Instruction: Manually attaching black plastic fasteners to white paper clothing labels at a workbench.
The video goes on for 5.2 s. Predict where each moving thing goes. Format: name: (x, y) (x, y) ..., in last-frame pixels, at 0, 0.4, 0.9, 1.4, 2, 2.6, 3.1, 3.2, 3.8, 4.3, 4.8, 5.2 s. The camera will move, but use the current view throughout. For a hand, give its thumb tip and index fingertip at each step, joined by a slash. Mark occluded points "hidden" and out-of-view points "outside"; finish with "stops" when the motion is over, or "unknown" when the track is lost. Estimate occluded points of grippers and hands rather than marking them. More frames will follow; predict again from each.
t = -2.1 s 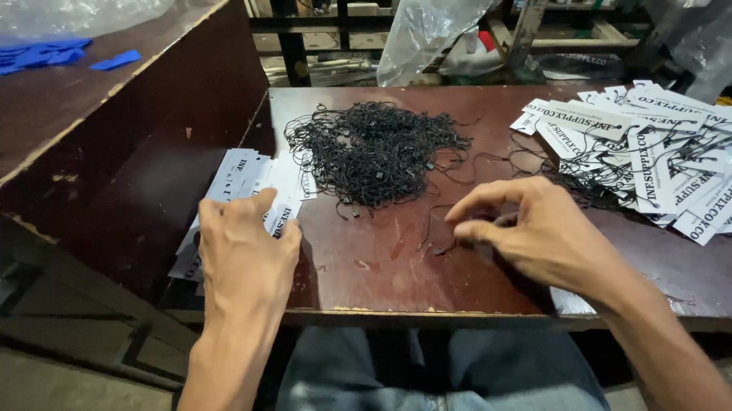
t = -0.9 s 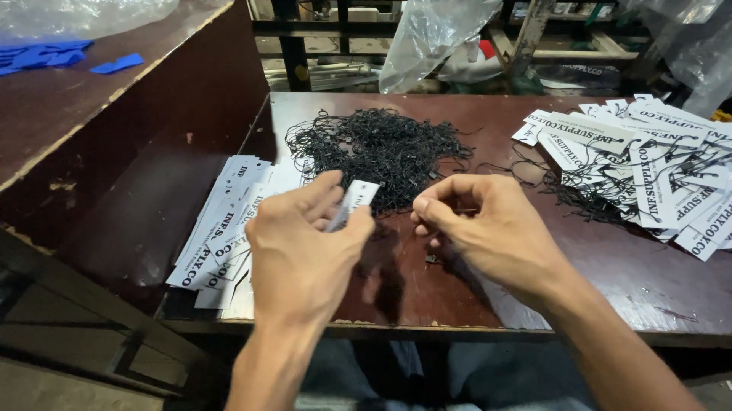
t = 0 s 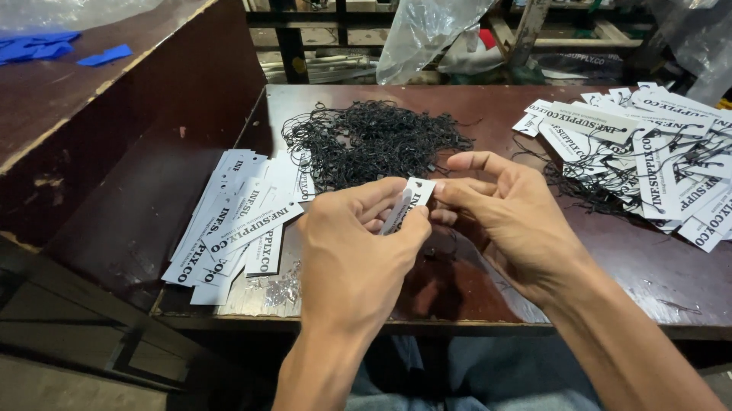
white printed paper label: (407, 208) (409, 214) (408, 225) (400, 218) (408, 192) (437, 174) (461, 160) (474, 154) (630, 99) (662, 96) (648, 101) (648, 101)
black string fastener: (440, 228) (438, 222) (428, 227) (417, 219) (404, 190) (406, 189) (459, 164) (473, 159) hidden hidden hidden hidden
left hand: (427, 212)/(403, 174) (421, 196)/(413, 234) (410, 192)/(417, 218) (391, 202)/(400, 216) (359, 208)/(366, 229) (322, 213)/(331, 230) (322, 219)/(334, 232) (341, 219)/(349, 231) (355, 228)/(351, 222) (351, 223)/(356, 220) (351, 213)/(354, 215) (369, 192)/(367, 198)
right hand: (437, 181)/(449, 166) (429, 188)/(442, 172) (421, 197)/(434, 187) (412, 207)/(420, 200) (453, 174)/(455, 163) (484, 157)/(487, 126) (510, 153)/(498, 143) (523, 148)/(514, 144) (664, 114)/(665, 112) (705, 122)/(679, 117) (658, 115)/(654, 112) (513, 156)/(511, 148)

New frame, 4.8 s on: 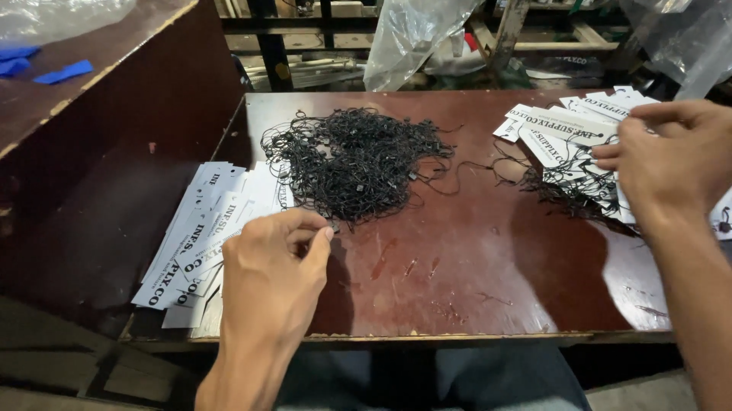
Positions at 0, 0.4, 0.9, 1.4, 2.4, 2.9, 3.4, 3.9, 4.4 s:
white printed paper label: (228, 246) (228, 246) (228, 246) (228, 246) (247, 233) (239, 221) (301, 208) (343, 204) (357, 210)
black string fastener: hidden hidden (384, 213) (410, 216) (432, 199) (413, 211) (363, 231) (356, 219) (365, 231)
left hand: (325, 230)/(330, 231) (346, 206)/(344, 211) (381, 212)/(401, 231) (407, 251)/(416, 268) (264, 231)/(254, 199) (252, 207)/(257, 210) (291, 194)/(301, 191) (336, 197)/(356, 211) (349, 213)/(355, 225)
right hand: (630, 121)/(626, 118) (489, 166)/(487, 158) (379, 189)/(378, 223) (405, 163)/(409, 164) (425, 154)/(425, 162) (400, 179)/(397, 182) (347, 207)/(347, 222) (357, 215)/(351, 230) (372, 175)/(356, 210)

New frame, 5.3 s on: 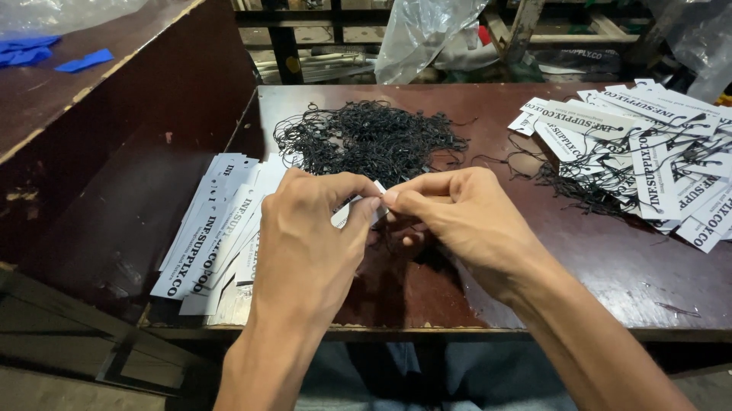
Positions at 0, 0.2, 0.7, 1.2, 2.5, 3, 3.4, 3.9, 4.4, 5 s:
white printed paper label: (358, 209) (361, 208) (380, 196) (399, 183) (599, 101) (592, 135) stops
black string fastener: (385, 213) (382, 199) (376, 194) (391, 187) (598, 117) hidden hidden hidden hidden hidden
left hand: (373, 199)/(385, 201) (368, 197)/(375, 196) (347, 206)/(360, 207) (318, 216)/(332, 218) (313, 236)/(315, 226) (294, 233)/(295, 220) (308, 222)/(306, 212) (332, 213)/(325, 202) (338, 214)/(327, 207) (307, 217)/(325, 222)
right hand: (381, 193)/(379, 214) (390, 189)/(385, 205) (417, 170)/(413, 177) (441, 162)/(437, 168) (626, 135)/(613, 139) (637, 151)/(634, 149) (510, 165)/(507, 168) (417, 208)/(416, 221) (391, 218)/(388, 230) (380, 219)/(379, 231)

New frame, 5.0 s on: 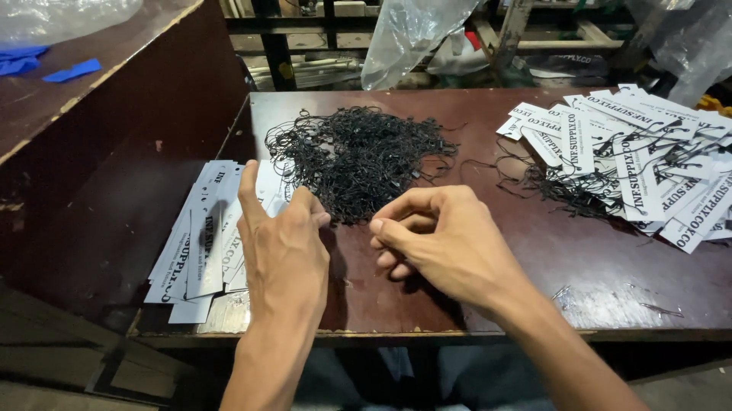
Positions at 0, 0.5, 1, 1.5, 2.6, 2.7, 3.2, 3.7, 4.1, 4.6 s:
stack of white paper labels: (214, 240) (214, 240) (214, 240) (214, 240) (214, 240) (214, 240) (214, 240) (214, 240) (252, 216) (259, 208)
left hand: (297, 224)/(315, 228) (338, 227)/(371, 230) (381, 260)/(397, 254) (365, 244)/(376, 251) (307, 224)/(308, 230) (302, 221)/(310, 227) (343, 215)/(334, 217) (310, 195)/(212, 136) (312, 221)/(245, 170) (305, 207)/(238, 180)
right hand: (368, 225)/(367, 237) (366, 176)/(354, 205) (406, 142)/(410, 130) (428, 126)/(429, 114) (449, 175)/(436, 163) (448, 175)/(438, 163) (343, 225)/(326, 215) (349, 219)/(342, 223) (376, 203)/(374, 203) (378, 205)/(375, 208)

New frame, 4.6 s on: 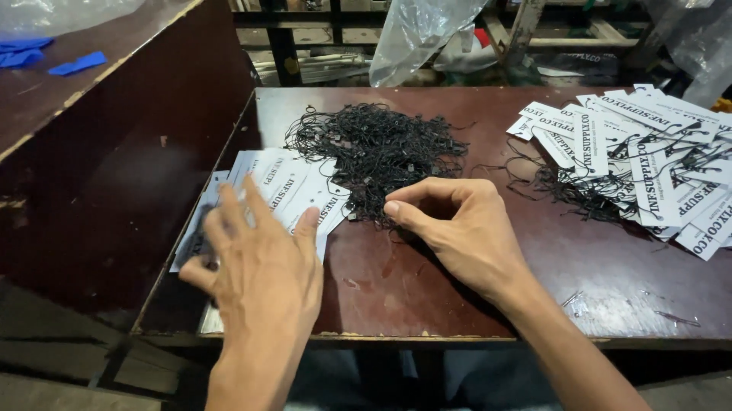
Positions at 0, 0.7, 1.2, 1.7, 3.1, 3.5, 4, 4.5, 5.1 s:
white printed paper label: hidden hidden hidden (304, 210) (327, 189) (358, 216) (361, 220) (372, 228) (383, 236)
black string fastener: hidden hidden hidden hidden (412, 204) (395, 213) (397, 203) (419, 199) (430, 211)
stack of white paper labels: (265, 208) (271, 204) (272, 187) (274, 185) stops
tangled pile of black fasteners: (377, 154) (377, 154) (377, 154) (381, 145) (389, 138) stops
left hand: (312, 207)/(244, 177) (332, 224)/(286, 193) (314, 222)/(294, 201) (318, 228)/(308, 204) (317, 200)/(319, 198) (359, 205)/(361, 198) (369, 186)/(370, 198) (389, 187)/(386, 181) (403, 197)/(393, 186)
right hand: (387, 206)/(384, 210) (386, 205)/(382, 211) (386, 204)/(384, 210) (402, 190)/(404, 195) (418, 185)/(416, 198) (406, 185)/(402, 191) (408, 187)/(417, 203) (419, 179)/(420, 184) (421, 183)/(427, 168)

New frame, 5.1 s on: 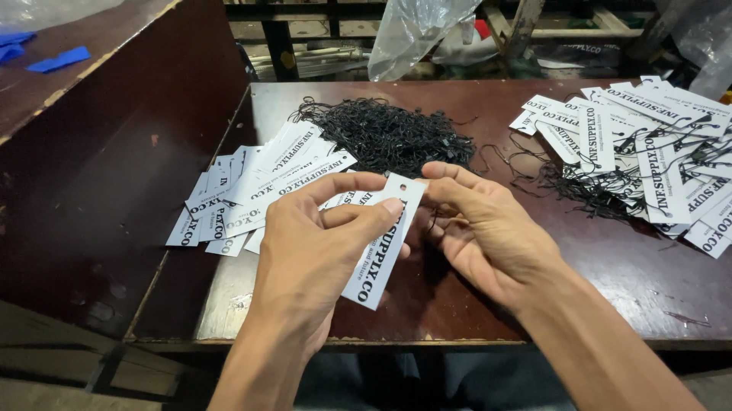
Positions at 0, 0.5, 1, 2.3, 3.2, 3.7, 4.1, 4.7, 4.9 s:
white printed paper label: (383, 241) (382, 234) (384, 237) (416, 198) (471, 156) (636, 111) (650, 125) stops
black string fastener: (431, 212) (400, 190) (396, 198) (385, 183) (467, 163) (633, 120) hidden hidden hidden
left hand: (404, 200)/(392, 188) (395, 206)/(396, 184) (393, 200)/(404, 183) (315, 199)/(322, 213) (316, 220)/(313, 200) (313, 225)/(311, 215) (310, 226)/(313, 222) (376, 197)/(380, 190) (385, 208)/(389, 206)
right hand: (422, 184)/(428, 168) (416, 191)/(403, 180) (404, 197)/(400, 189) (452, 169)/(455, 153) (523, 156)/(522, 147) (678, 138)/(667, 141) (702, 145)/(694, 142) (515, 182)/(510, 177) (455, 188)/(451, 190)

